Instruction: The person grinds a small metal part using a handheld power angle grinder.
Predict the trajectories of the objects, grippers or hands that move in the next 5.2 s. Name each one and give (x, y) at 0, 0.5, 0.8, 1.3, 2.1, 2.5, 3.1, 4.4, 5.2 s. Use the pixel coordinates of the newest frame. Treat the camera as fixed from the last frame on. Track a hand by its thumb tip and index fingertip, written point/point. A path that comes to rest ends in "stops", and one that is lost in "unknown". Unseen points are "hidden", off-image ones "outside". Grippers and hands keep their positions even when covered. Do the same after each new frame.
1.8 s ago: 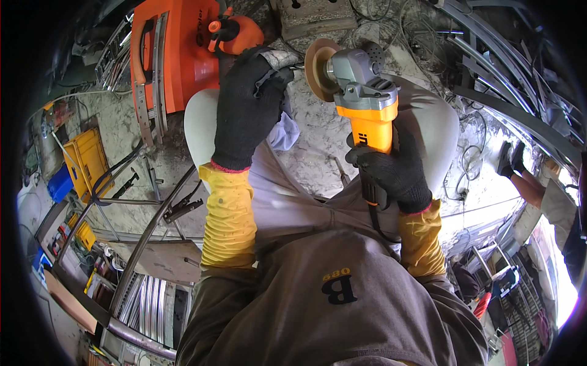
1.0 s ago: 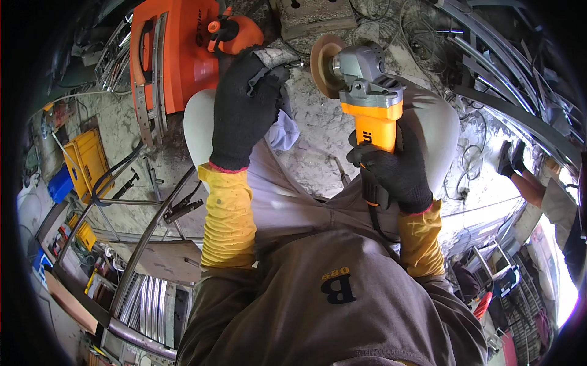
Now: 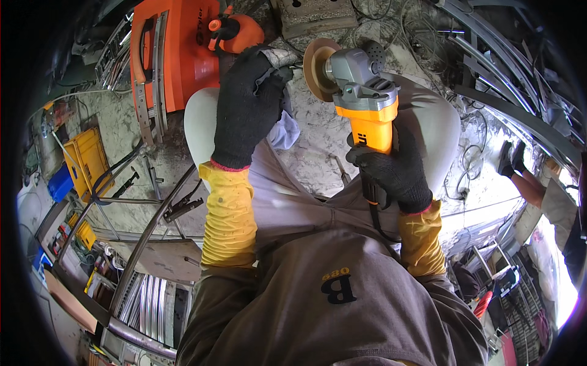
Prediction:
orange and grey angle grinder: (366, 111) (373, 106) (369, 107) (366, 111) (381, 103) (382, 103) (371, 110) (364, 113) (368, 110)
small shiny metal part: (296, 67) (297, 64) (297, 65) (297, 67) (285, 68) (279, 77) (293, 64) stops
left hand: (283, 76)/(287, 60) (280, 72)/(280, 64) (283, 75)/(288, 61) (280, 78)/(285, 58) (268, 74)/(279, 57) (264, 80)/(279, 61) (274, 76)/(285, 57) (279, 76)/(284, 61) (280, 75)/(280, 63)
right hand: (355, 153)/(358, 133) (361, 146)/(363, 126) (359, 150)/(360, 130) (355, 154)/(360, 131) (367, 146)/(367, 119) (369, 144)/(370, 116) (363, 153)/(361, 127) (355, 155)/(356, 133) (361, 156)/(359, 128)

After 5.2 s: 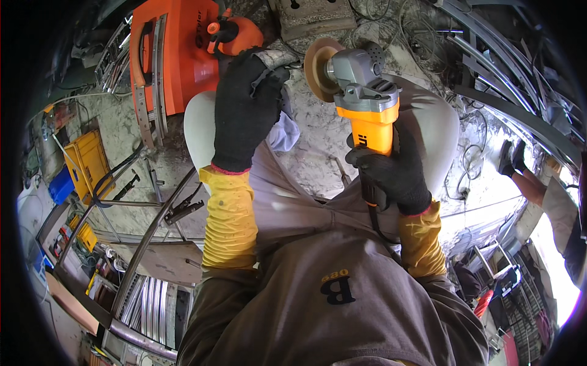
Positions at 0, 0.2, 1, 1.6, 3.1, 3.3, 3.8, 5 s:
orange and grey angle grinder: (367, 112) (364, 113) (363, 114) (368, 110) (386, 108) (386, 107) (373, 111) (364, 114)
small shiny metal part: (294, 66) (295, 67) (291, 67) (290, 65) (278, 79) (278, 80) (289, 68) (292, 67)
left hand: (279, 78)/(279, 65) (278, 74)/(284, 59) (277, 79)/(276, 69) (279, 76)/(274, 66) (263, 83)/(274, 63) (262, 85)/(272, 61) (269, 82)/(277, 62) (277, 79)/(283, 56)
right hand: (360, 158)/(358, 130) (355, 158)/(358, 130) (353, 156)/(356, 135) (357, 153)/(359, 136) (368, 151)/(372, 119) (368, 148)/(369, 122) (362, 157)/(363, 123) (356, 159)/(355, 131)

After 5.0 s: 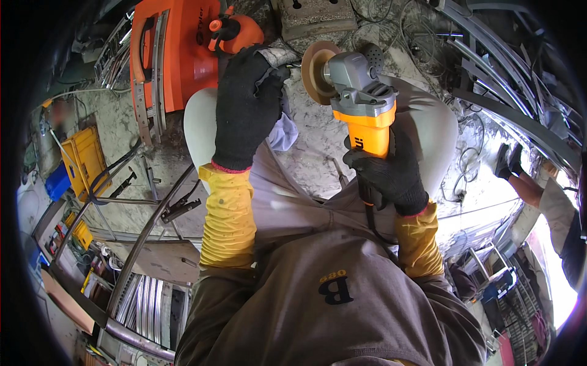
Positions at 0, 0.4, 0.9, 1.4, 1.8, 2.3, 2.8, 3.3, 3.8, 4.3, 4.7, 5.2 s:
orange and grey angle grinder: (364, 114) (365, 114) (367, 113) (362, 115) (360, 116) (369, 112) (362, 116) (361, 118) (374, 111) (385, 110) (386, 110) (372, 116)
small shiny metal part: (293, 66) (291, 62) (293, 63) (291, 64) (289, 63) (292, 63) (291, 64) (291, 65) (288, 65) (266, 77) (268, 78) (296, 67)
left hand: (278, 78)/(285, 55) (278, 73)/(276, 61) (280, 74)/(282, 59) (277, 76)/(282, 58) (280, 73)/(278, 62) (280, 74)/(274, 62) (278, 77)/(276, 62) (280, 77)/(277, 64) (270, 69)/(275, 57) (249, 84)/(261, 55) (254, 84)/(266, 56) (282, 80)/(280, 65)
right hand: (355, 159)/(355, 132) (353, 156)/(357, 129) (357, 157)/(356, 132) (350, 157)/(353, 136) (351, 156)/(352, 130) (358, 157)/(360, 123) (350, 158)/(354, 132) (348, 162)/(354, 136) (357, 157)/(363, 127) (366, 150)/(368, 125) (366, 152)/(370, 125) (359, 159)/(363, 130)

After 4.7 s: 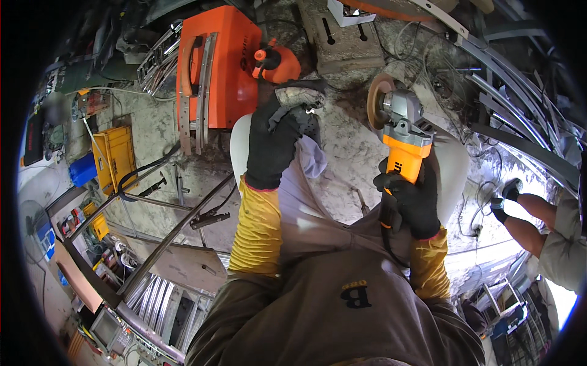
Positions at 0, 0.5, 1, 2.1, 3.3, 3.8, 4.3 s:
orange and grey angle grinder: (406, 145) (394, 150) (392, 149) (394, 147) (395, 147) (398, 147) (388, 149)
small shiny metal part: (310, 111) (332, 103) (335, 103) (332, 101) stops
left hand: (299, 115)/(310, 92) (320, 113)/(319, 100) (318, 108)/(324, 93) (322, 107)/(322, 97) (309, 110)/(310, 93) (311, 108)/(323, 96) (315, 107)/(321, 94)
right hand: (387, 181)/(392, 157) (381, 187)/(386, 162) (377, 187)/(385, 159) (383, 186)/(384, 157) (381, 188)/(382, 161) (385, 183)/(389, 152) (376, 190)/(379, 162)

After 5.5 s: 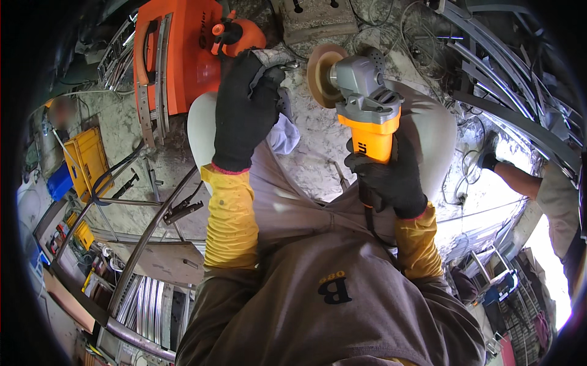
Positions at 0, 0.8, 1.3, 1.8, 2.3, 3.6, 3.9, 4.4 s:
orange and grey angle grinder: (369, 120) (364, 121) (363, 121) (367, 120) (362, 123) (396, 116) stops
small shiny metal part: (291, 66) (293, 70) (291, 69) (291, 68) (292, 71) (275, 90) (273, 91) (271, 82)
left hand: (275, 77)/(271, 64) (278, 79)/(285, 61) (274, 81)/(276, 64) (276, 77)/(273, 64) (272, 83)/(286, 60) (267, 88)/(281, 74) (262, 90)/(279, 72) (260, 90)/(274, 68)
right hand: (357, 166)/(356, 132) (351, 162)/(356, 135) (349, 164)/(355, 134) (355, 166)/(358, 133) (349, 165)/(354, 138) (375, 156)/(374, 127) stops

